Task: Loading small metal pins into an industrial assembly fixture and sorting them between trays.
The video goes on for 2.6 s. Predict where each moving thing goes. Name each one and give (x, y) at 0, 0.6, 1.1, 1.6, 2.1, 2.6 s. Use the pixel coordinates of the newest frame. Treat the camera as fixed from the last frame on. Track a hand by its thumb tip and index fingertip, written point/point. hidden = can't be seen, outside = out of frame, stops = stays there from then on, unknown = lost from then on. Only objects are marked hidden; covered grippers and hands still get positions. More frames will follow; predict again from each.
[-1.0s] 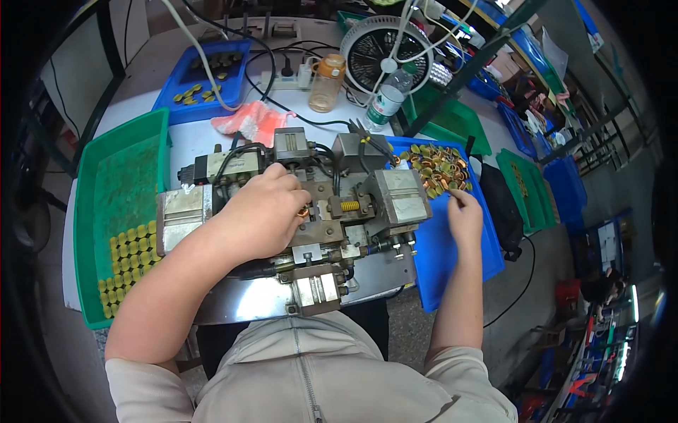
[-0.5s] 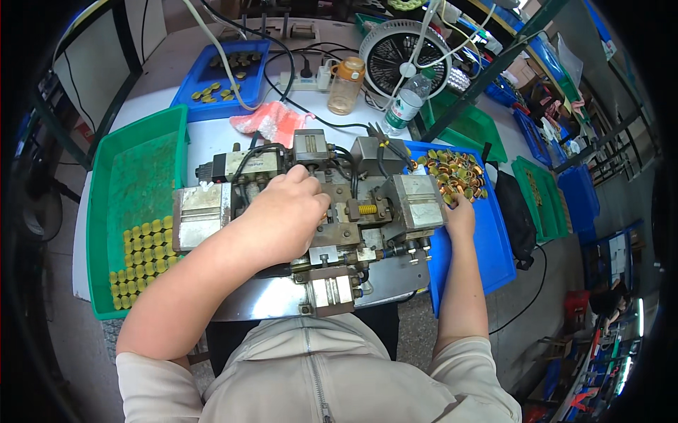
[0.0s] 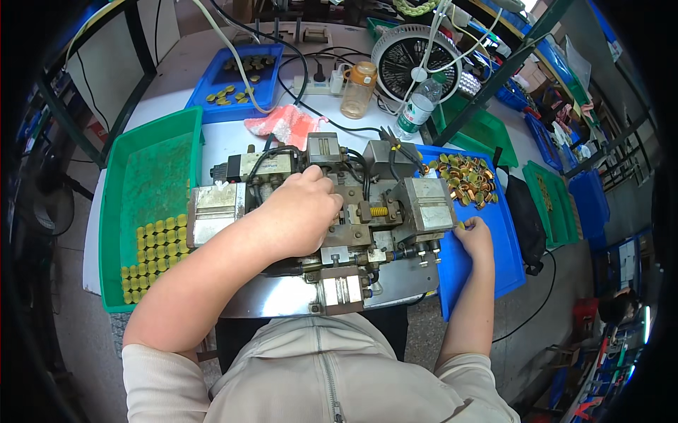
round brass cap: hidden hidden (354, 183) (125, 228) (137, 253) (143, 253)
round brass cap: (461, 226) (461, 225) (461, 226) (499, 221) (493, 210) (483, 192)
left hand: (320, 219)/(327, 207) (322, 218)/(326, 208) (338, 193)/(339, 180) (125, 241)/(126, 232) (131, 264)/(136, 253) (136, 263)/(140, 254)
right hand: (458, 228)/(466, 229) (457, 228)/(465, 230) (457, 229)/(464, 229) (485, 217)/(487, 215) (511, 210)/(511, 202) (493, 193)/(489, 179)

